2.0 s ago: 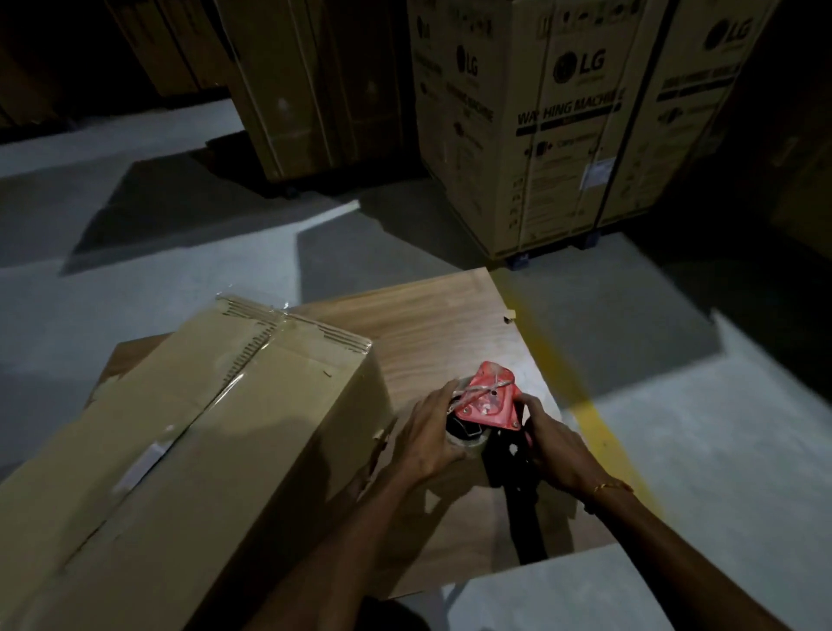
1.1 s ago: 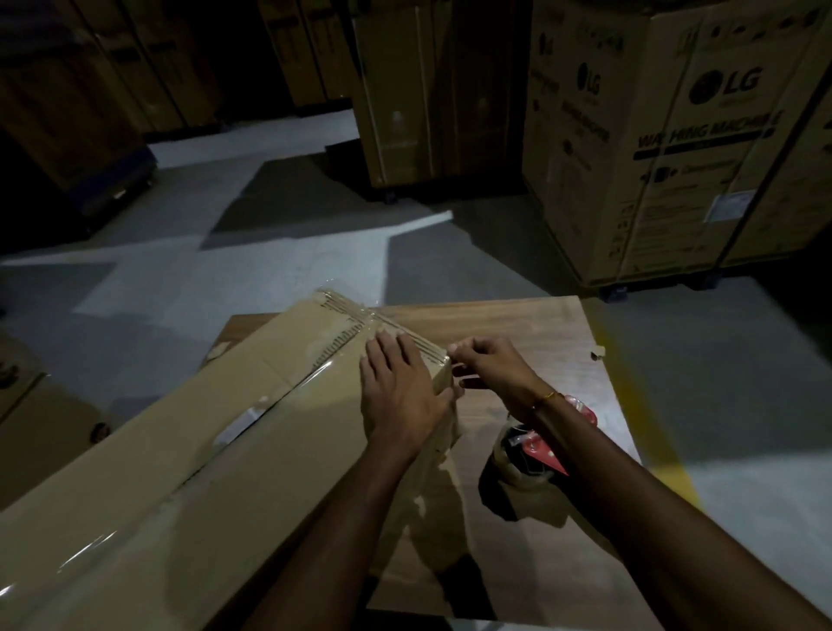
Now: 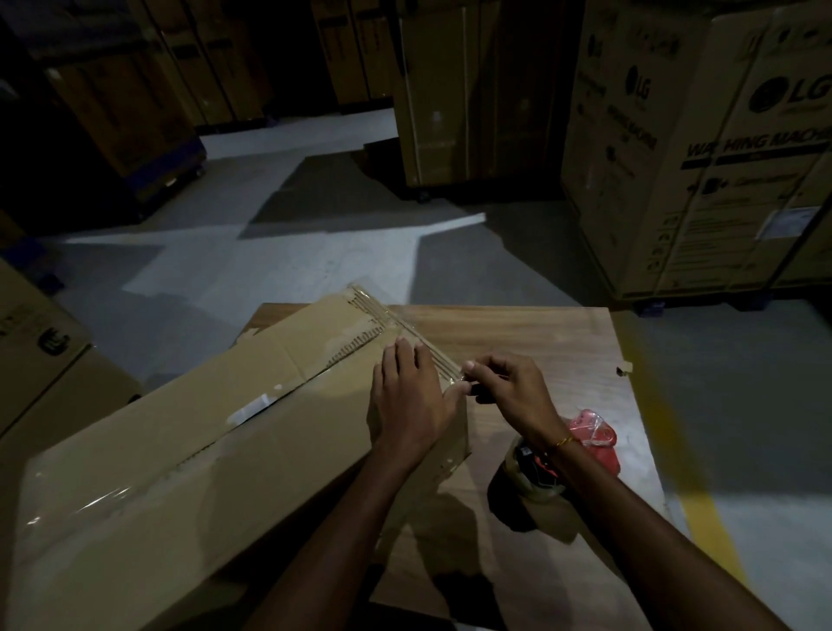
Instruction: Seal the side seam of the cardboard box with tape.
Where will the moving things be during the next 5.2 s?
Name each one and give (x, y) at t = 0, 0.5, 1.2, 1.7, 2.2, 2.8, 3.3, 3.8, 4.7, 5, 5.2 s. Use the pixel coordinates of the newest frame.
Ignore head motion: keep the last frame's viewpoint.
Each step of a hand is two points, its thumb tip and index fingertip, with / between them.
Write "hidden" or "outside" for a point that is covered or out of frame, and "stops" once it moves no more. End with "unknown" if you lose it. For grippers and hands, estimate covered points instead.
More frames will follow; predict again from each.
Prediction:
taped cardboard box with small white label: (239, 453) (239, 453) (239, 453) (239, 453) (239, 453) (237, 446) (240, 446) (245, 448) (256, 459) (267, 451) (268, 446)
left hand: (464, 380)/(421, 342) (468, 383)/(418, 354) (446, 412)/(443, 365) (443, 386)/(440, 361) (431, 364)/(430, 336) (398, 337)/(377, 301) (395, 306)/(402, 285) (403, 312)/(411, 294) (358, 280)/(356, 282) (367, 281)/(352, 293) (367, 285)/(361, 291)
right hand: (469, 364)/(463, 376) (476, 357)/(468, 379) (468, 360)/(467, 384) (467, 373)/(470, 380) (442, 365)/(457, 378) (455, 365)/(475, 392) (422, 335)/(415, 357) (424, 338)/(428, 352) (398, 324)/(409, 337) (393, 326)/(401, 336) (396, 326)/(402, 334)

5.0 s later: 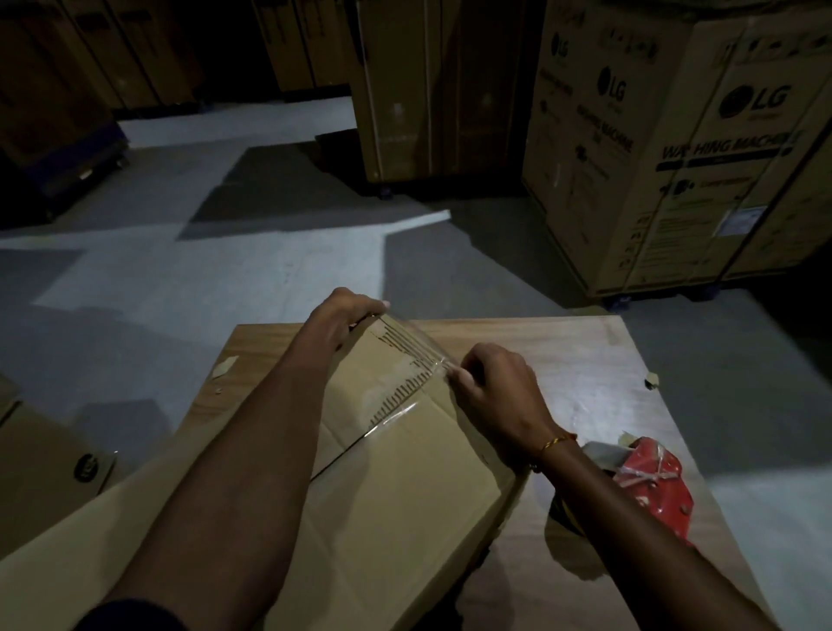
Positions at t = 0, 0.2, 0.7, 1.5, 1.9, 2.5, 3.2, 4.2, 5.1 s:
taped cardboard box with small white label: (293, 527) (294, 520) (300, 517) (294, 520) (302, 513) (303, 511) (300, 516) (327, 480) (358, 477)
left hand: (394, 306)/(373, 320) (393, 311)/(383, 317) (385, 309)/(374, 314) (387, 309)/(377, 316) (391, 304)/(378, 313) (396, 308)/(377, 316) (403, 305)/(389, 329) (389, 334)/(386, 304) (382, 319)/(376, 290)
right hand: (448, 366)/(459, 377) (450, 366)/(458, 375) (439, 367)/(456, 385) (411, 365)/(428, 366) (389, 349)/(413, 359) (395, 347)/(417, 357) (392, 330)/(386, 337) (430, 319)/(448, 333) (401, 346)/(395, 330)

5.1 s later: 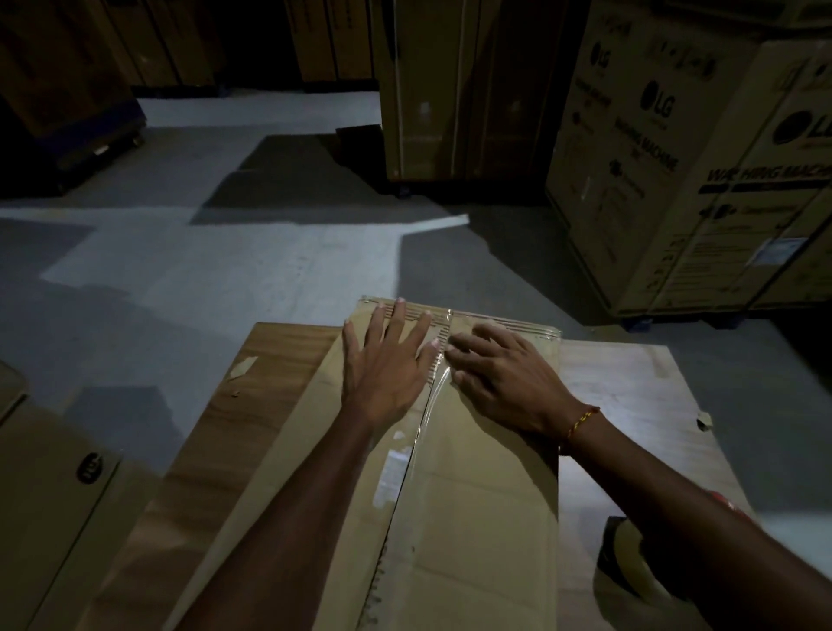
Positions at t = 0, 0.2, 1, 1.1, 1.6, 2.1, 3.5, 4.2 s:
taped cardboard box with small white label: (397, 514) (399, 501) (404, 460) (403, 458) (423, 456) (421, 452) (418, 473) (418, 476)
left hand: (434, 338)/(426, 305) (440, 326)/(446, 300) (428, 298)/(435, 278) (431, 301)/(439, 280) (424, 322)/(435, 295) (425, 321)/(435, 298) (411, 456)/(406, 393) (371, 412)/(366, 374)
right hand: (459, 372)/(446, 351) (460, 351)/(449, 320) (434, 361)/(425, 356) (435, 350)/(426, 332) (439, 339)/(430, 315) (434, 400)/(420, 381) (412, 409)/(431, 380) (381, 462)/(409, 383)

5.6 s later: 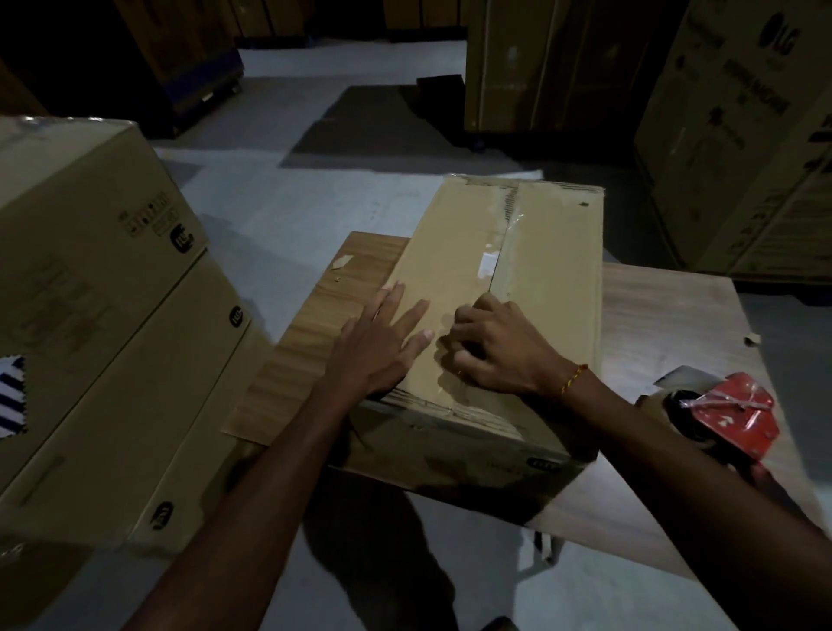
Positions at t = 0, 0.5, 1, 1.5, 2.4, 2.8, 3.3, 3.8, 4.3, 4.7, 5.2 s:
taped cardboard box with small white label: (489, 325) (480, 330) (469, 336) stops
left hand: (427, 329)/(426, 295) (417, 330)/(428, 318) (376, 404)/(397, 364) (332, 386)/(342, 382) (347, 350)/(352, 323) (361, 326)/(388, 315) (393, 340)/(398, 332) (545, 439)/(565, 373) (576, 456)/(579, 385) (556, 446)/(574, 377) (539, 450)/(578, 421)
right hand: (452, 352)/(466, 362) (411, 389)/(429, 384) (433, 423)/(451, 394) (341, 392)/(370, 388) (364, 371)/(389, 346) (382, 371)/(396, 337) (485, 426)/(493, 369) (618, 394)/(601, 379) (637, 402)/(585, 382) (570, 407)/(587, 387) (609, 430)/(595, 393)

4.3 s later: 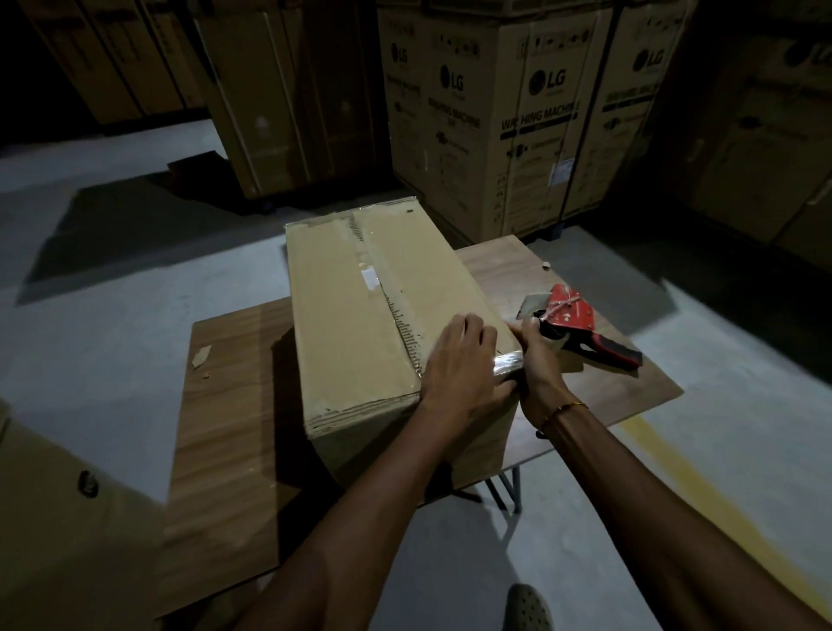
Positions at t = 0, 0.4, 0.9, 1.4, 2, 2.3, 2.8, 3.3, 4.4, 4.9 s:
left hand: (517, 378)/(490, 330) (503, 377)/(484, 326) (495, 388)/(505, 352) (517, 373)/(508, 322) (523, 369)/(521, 327) (528, 373)/(544, 342) (539, 363)/(545, 346) (444, 395)/(431, 346) (400, 344)/(400, 334) (399, 323)/(383, 293)
right hand: (528, 320)/(491, 327) (496, 345)/(496, 328) (524, 349)/(500, 332) (516, 345)/(499, 324) (523, 354)/(511, 339) (543, 354)/(519, 352) (555, 357)/(533, 353) (502, 359)/(512, 363) (422, 365)/(424, 367) (402, 346)/(413, 339)

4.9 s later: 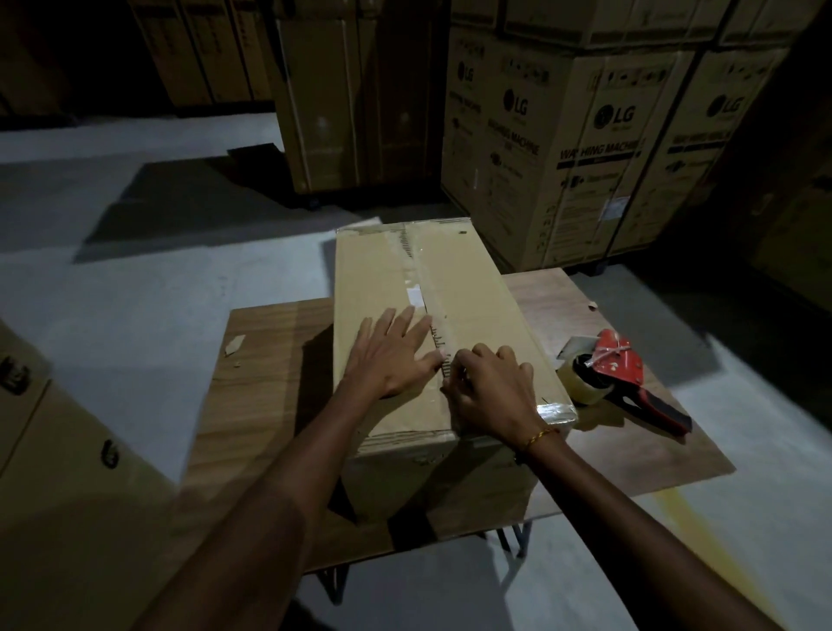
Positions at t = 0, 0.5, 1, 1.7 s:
left hand: (441, 349)/(428, 314) (444, 350)/(433, 320) (424, 373)/(407, 341) (412, 352)/(384, 330)
right hand: (443, 375)/(455, 369) (444, 386)/(439, 378) (496, 388)/(502, 371) (508, 353)/(508, 340)

